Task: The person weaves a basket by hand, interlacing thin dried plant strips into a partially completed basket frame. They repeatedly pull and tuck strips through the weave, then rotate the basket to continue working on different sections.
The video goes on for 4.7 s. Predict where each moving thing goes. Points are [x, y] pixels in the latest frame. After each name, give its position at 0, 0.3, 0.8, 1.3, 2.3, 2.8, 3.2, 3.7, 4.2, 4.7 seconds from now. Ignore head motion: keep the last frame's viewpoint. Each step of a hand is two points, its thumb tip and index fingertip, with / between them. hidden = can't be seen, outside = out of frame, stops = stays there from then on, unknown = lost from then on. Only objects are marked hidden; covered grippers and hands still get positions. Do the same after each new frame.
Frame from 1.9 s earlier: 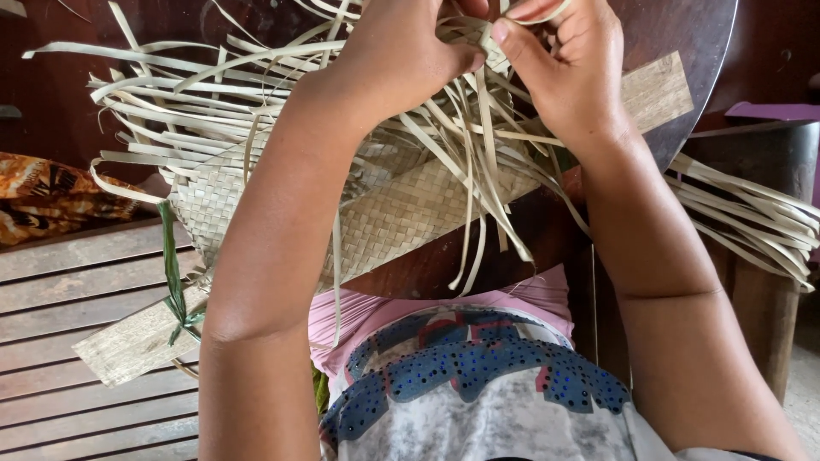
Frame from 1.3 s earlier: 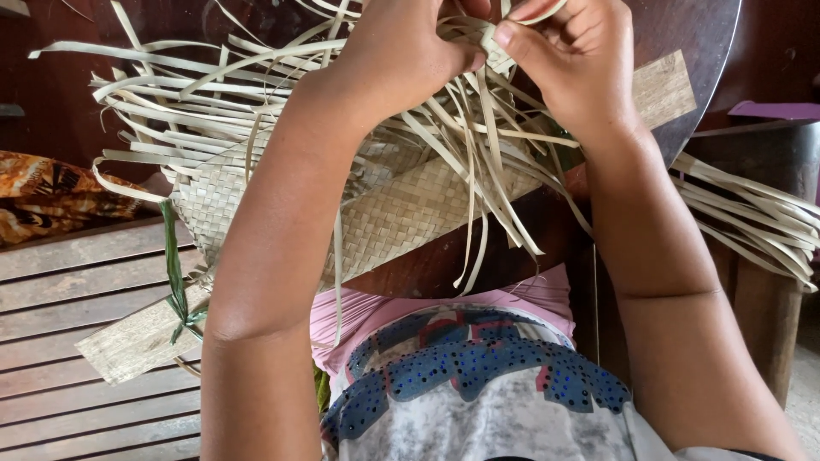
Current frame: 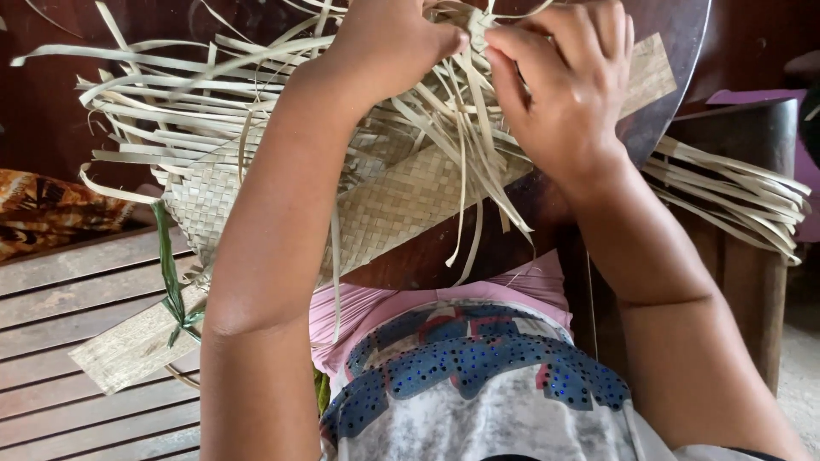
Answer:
partly woven basket tied to wooden slats: [365, 173] [360, 177] [360, 178] [362, 179] [365, 175] [364, 175] [370, 177] [386, 174] [404, 167] [402, 169]
left hand: [462, 36]/[460, 1] [464, 40]/[438, 38] [469, 22]/[460, 23] [464, 27]/[417, 28] [458, 25]/[443, 33] [453, 33]/[421, 25] [470, 27]/outside [502, 27]/[486, 23] [522, 34]/[480, 54] [465, 50]/[446, 70]
right hand: [494, 33]/[493, 34] [477, 19]/[488, 38] [507, 26]/[499, 41] [492, 104]/[490, 117] [503, 36]/[487, 5] [490, 85]/[486, 100] [468, 236]/[474, 254] [503, 50]/[495, 36] [493, 43]/[505, 49] [489, 47]/[501, 52]

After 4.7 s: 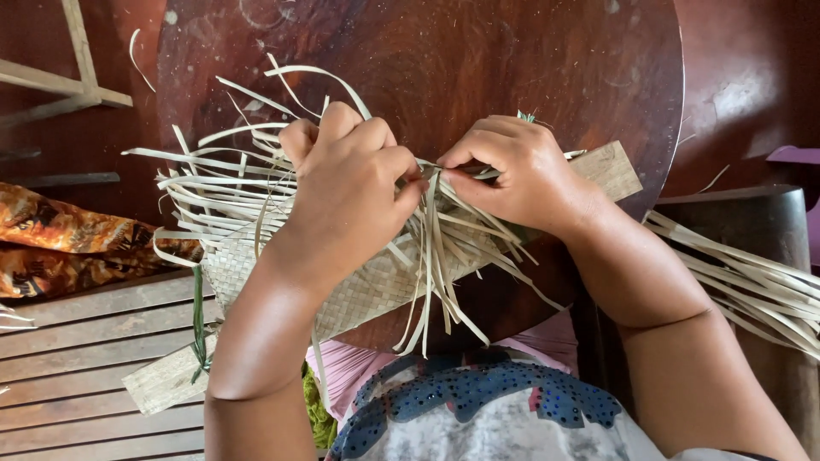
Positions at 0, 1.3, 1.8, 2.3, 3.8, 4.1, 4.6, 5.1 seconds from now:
left hand: [421, 169]/[405, 184] [437, 149]/[435, 147] [449, 152]/[449, 147] [441, 146]/[453, 147] [436, 137]/[404, 160] [448, 152]/[428, 163] [426, 153]/[425, 151] [449, 142]/[443, 130]
right hand: [443, 166]/[451, 170] [449, 148]/[454, 147] [455, 142]/[460, 138] [461, 142]/[455, 142] [452, 142]/[441, 144] [452, 141]/[439, 144] [451, 144]/[438, 146] [450, 139]/[450, 141]

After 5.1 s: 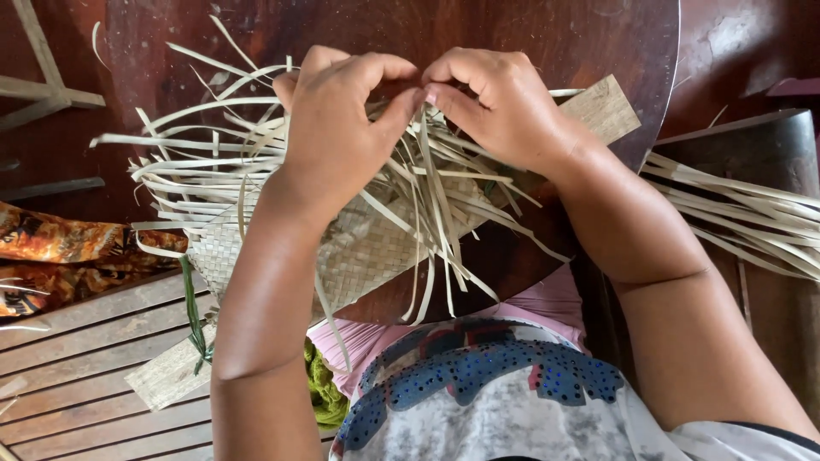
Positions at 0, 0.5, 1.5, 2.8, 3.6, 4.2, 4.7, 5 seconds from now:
left hand: [424, 92]/[417, 80] [420, 100]/[420, 109] [413, 85]/[417, 114] [424, 81]/[423, 105] [426, 80]/[427, 102] [422, 85]/[421, 107] [439, 79]/[430, 98] [434, 81]/[428, 98]
right hand: [425, 89]/[426, 92] [459, 92]/[462, 109] [457, 137]/[418, 138] [437, 143]/[428, 154] [439, 195]/[429, 194] [425, 202]/[422, 199] [431, 202]/[427, 200] [432, 206]/[432, 202]

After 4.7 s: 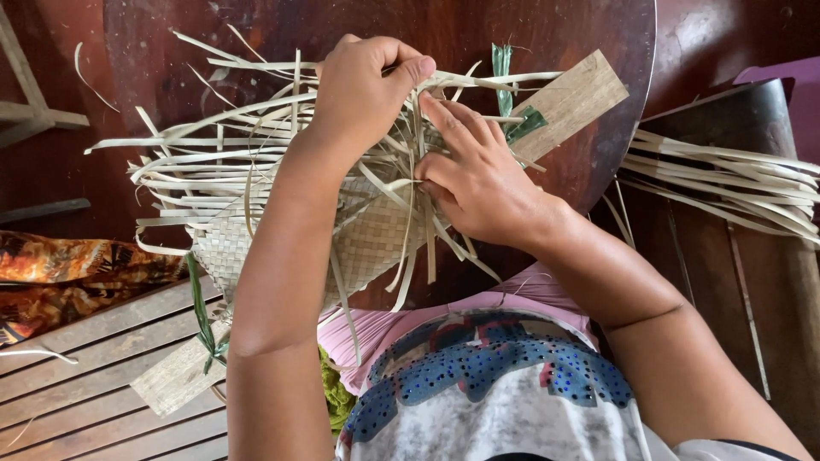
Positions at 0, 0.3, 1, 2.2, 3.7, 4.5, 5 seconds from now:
partly woven basket tied to wooden slats: [361, 205] [359, 206] [343, 207] [339, 185] [219, 176] [62, 300] outside
left hand: [437, 58]/[429, 78] [432, 61]/[427, 79] [402, 72]/[399, 85] outside [414, 429]/[429, 391] [233, 441]/[97, 447] [89, 417]/outside
right hand: [435, 180]/[431, 178] [437, 183]/[436, 179] [409, 80]/[411, 80] [420, 75]/[449, 77] [415, 227]/[355, 146] [49, 321]/[42, 253] [251, 245]/[193, 183]

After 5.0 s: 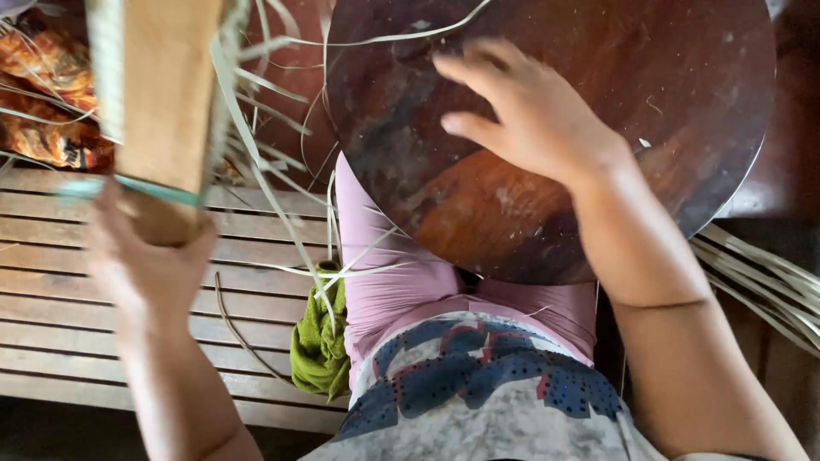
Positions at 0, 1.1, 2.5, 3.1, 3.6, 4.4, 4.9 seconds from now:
partly woven basket tied to wooden slats: [160, 45] [494, 158] [582, 135] [547, 152] [564, 144] [519, 151] [508, 160]
left hand: [206, 216]/[113, 178] [361, 317]/[359, 251] [609, 35]/[592, 38] [560, 133]/[522, 142] [613, 94]/[632, 61] [571, 258]/[619, 180] [558, 228]/[609, 197]
right hand: [450, 123]/[439, 58] [658, 134]/[669, 123] [651, 117]/[640, 100] [626, 101]/[629, 95] [642, 83]/[630, 84] [671, 73]/[694, 34] [678, 214]/[677, 215]

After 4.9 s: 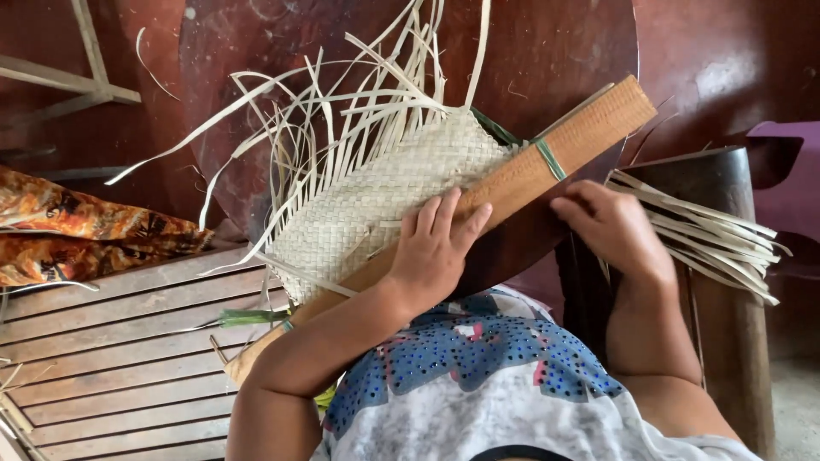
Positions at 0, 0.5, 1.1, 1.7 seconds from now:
left hand: [454, 244]/[486, 207] [430, 174]/[437, 156] [433, 128]/[452, 121] [458, 245]/[488, 214]
right hand: [555, 204]/[561, 199] [495, 128]/[502, 116] [456, 134]/[445, 64] [540, 225]/[545, 224]

